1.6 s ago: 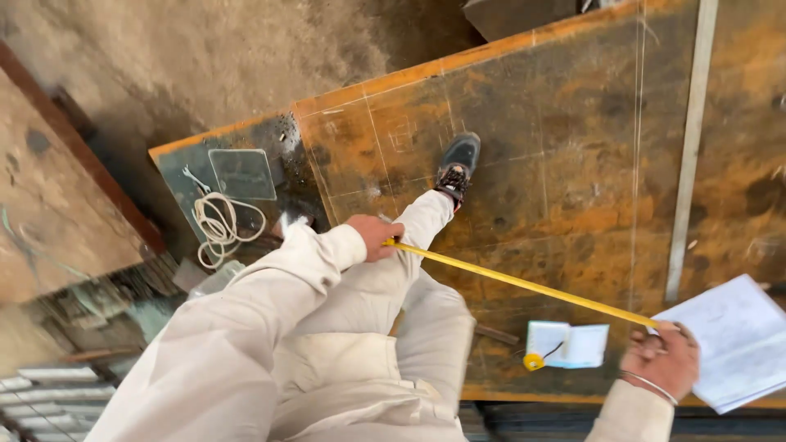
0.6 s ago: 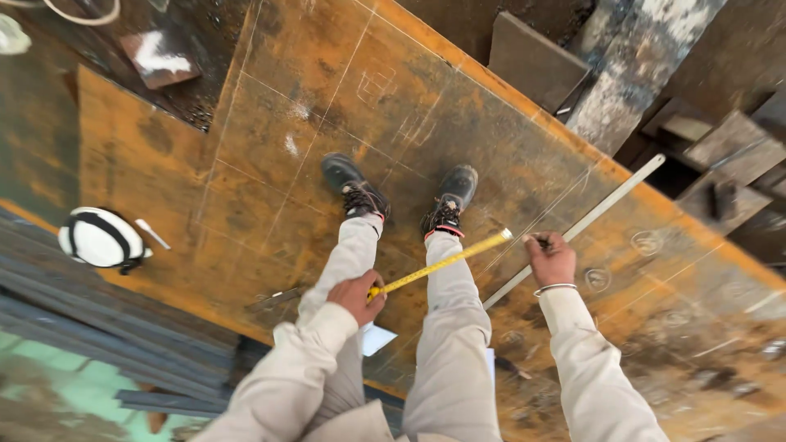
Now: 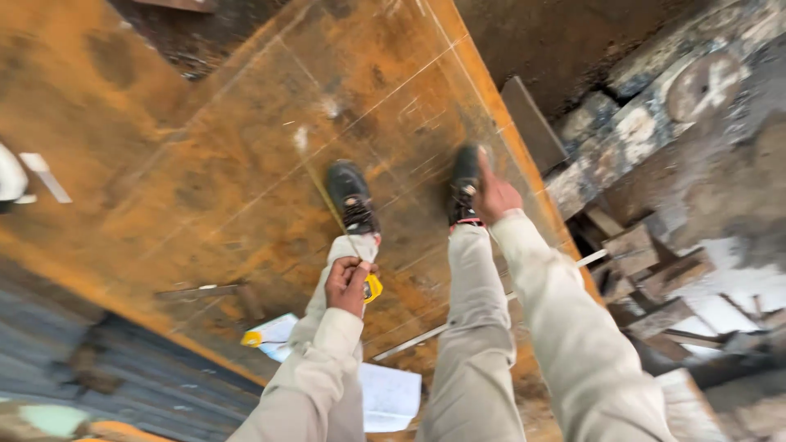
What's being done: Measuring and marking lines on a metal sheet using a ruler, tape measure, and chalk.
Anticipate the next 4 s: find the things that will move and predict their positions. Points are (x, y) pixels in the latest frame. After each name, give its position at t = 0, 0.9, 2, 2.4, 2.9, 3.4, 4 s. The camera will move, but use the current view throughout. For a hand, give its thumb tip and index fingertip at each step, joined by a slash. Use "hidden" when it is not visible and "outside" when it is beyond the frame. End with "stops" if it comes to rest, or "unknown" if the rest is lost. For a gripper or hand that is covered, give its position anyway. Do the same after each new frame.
yellow tape measure: (371, 287) (401, 253) (377, 261) (371, 258) (370, 258) (367, 293) (327, 304)
left hand: (365, 265)/(360, 263) (396, 240)/(392, 239) (374, 250)/(372, 248) (368, 247)/(366, 246) (361, 246)/(360, 246) (354, 282)/(353, 281) (320, 294)/(320, 291)
right hand: (481, 186)/(484, 147) (450, 98)/(452, 53) (383, 151)/(369, 114) (387, 159)/(367, 128) (364, 153)/(362, 143) (379, 159)/(360, 127) (359, 151)/(353, 122)

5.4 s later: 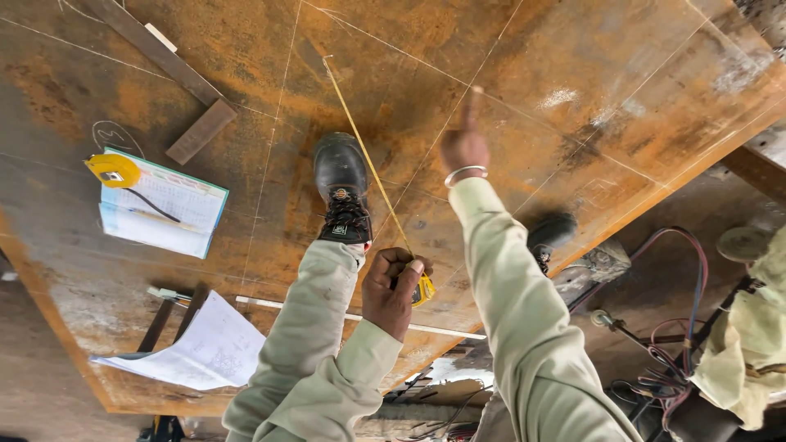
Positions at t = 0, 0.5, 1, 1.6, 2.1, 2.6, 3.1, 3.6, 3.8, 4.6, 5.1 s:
yellow tape measure: (421, 289) (389, 268) (344, 251) (375, 251) (400, 254) (411, 255) (401, 249) (407, 251) (416, 254) (431, 258) (424, 260)
left hand: (419, 265)/(414, 260) (382, 253)/(376, 245) (327, 233)/(321, 225) (361, 230)/(355, 223) (387, 230)/(382, 223) (397, 231)/(392, 225) (391, 222)/(386, 218) (395, 224)/(391, 221) (406, 228)/(400, 222) (422, 234)/(415, 229) (417, 232)/(411, 227)
right hand: (455, 127)/(485, 89) (385, 100)/(426, 58) (330, 73)/(337, 7) (348, 86)/(340, 16) (437, 136)/(463, 80) outside outside outside (529, 0)/outside (546, 13)/outside outside

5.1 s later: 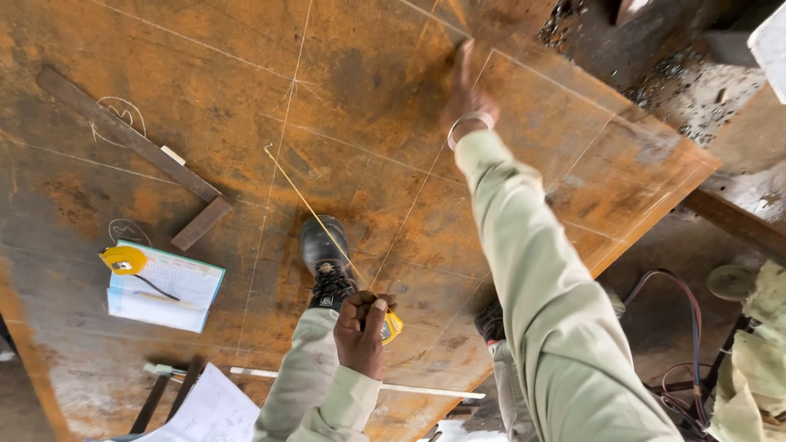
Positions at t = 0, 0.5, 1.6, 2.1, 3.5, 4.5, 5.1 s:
yellow tape measure: (389, 327) (403, 327) (422, 329) (430, 331) (435, 345) outside outside
left hand: (382, 302)/(377, 296) (394, 306)/(389, 301) (415, 308)/(410, 303) (424, 310)/(419, 306) (434, 328)/(427, 320) outside outside
right hand: (468, 104)/(480, 41) (491, 112)/(504, 52) (584, 150)/(620, 105) (601, 153)/(624, 107) (659, 192)/(703, 153) outside outside

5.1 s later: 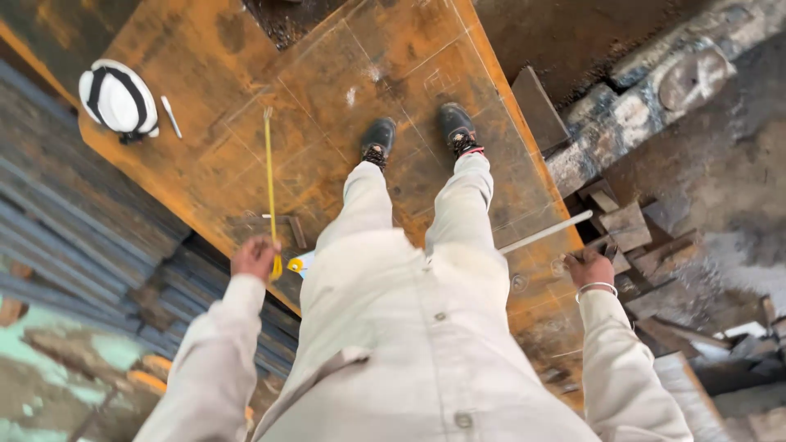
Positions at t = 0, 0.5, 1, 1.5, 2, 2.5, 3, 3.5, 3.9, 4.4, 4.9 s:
yellow tape measure: (275, 265) (205, 165) (313, 130) (360, 219) (395, 208) (419, 313) (445, 320) (452, 296) (501, 276) (552, 243) (529, 191)
left hand: (277, 246)/(271, 241) (216, 139)/(214, 135) (348, 117)/(347, 106) (373, 226)/(375, 211) (387, 222)/(407, 201) (374, 290)/(387, 270) (399, 293)/(404, 284) (411, 269)/(415, 259) (449, 229)/(453, 218) (501, 188)/(502, 182) (498, 141)/(499, 138)
right hand: (564, 257)/(573, 259) (454, 338)/(461, 337) (378, 350)/(375, 355) (395, 347)/(394, 344) (427, 351)/(428, 337) (450, 359)/(448, 347) (491, 356)/(489, 352) (488, 328)/(486, 327) (541, 326)/(539, 324) (594, 292)/(589, 294) (554, 230)/(552, 233)

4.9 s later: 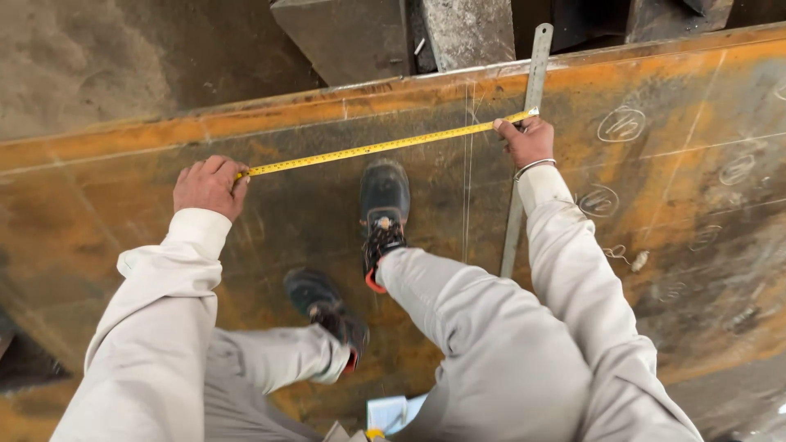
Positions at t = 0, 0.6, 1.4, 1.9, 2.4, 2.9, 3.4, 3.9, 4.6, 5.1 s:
yellow tape measure: (381, 147) (381, 120) (379, 117) stops
left hand: (245, 180)/(242, 174) (252, 148)/(250, 143) (252, 147)/(251, 139) (251, 148)/(252, 142) (253, 146)/(251, 143) (256, 140)/(254, 142) (253, 143)/(253, 139) (252, 146)/(250, 140) (259, 140)/(257, 132) (260, 141)/(256, 136)
right hand: (497, 120)/(501, 124) (482, 100)/(485, 106) (478, 99)/(483, 106) (477, 98)/(480, 106) (478, 98)/(482, 105) (482, 96)/(488, 101) (478, 95)/(485, 104) (479, 95)/(482, 102) (481, 93)/(492, 105) (481, 91)/(494, 104)

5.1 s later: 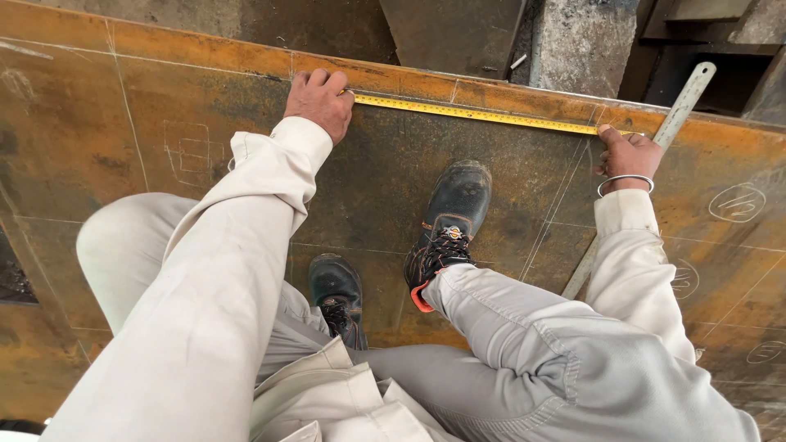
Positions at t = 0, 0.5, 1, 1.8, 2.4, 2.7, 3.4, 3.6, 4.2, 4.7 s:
yellow tape measure: (481, 115) (484, 117) (483, 116) (485, 115) (488, 114) (487, 115) (495, 114) (495, 113) (500, 114) (485, 118)
right hand: (604, 125)/(617, 143) (636, 126)/(645, 109) (633, 129)/(633, 122) (601, 126)/(602, 132) (609, 126)/(607, 130) (608, 126)/(607, 131) (608, 125)/(612, 134) (608, 122)/(613, 131) (612, 123)/(618, 131) (602, 128)/(605, 134)

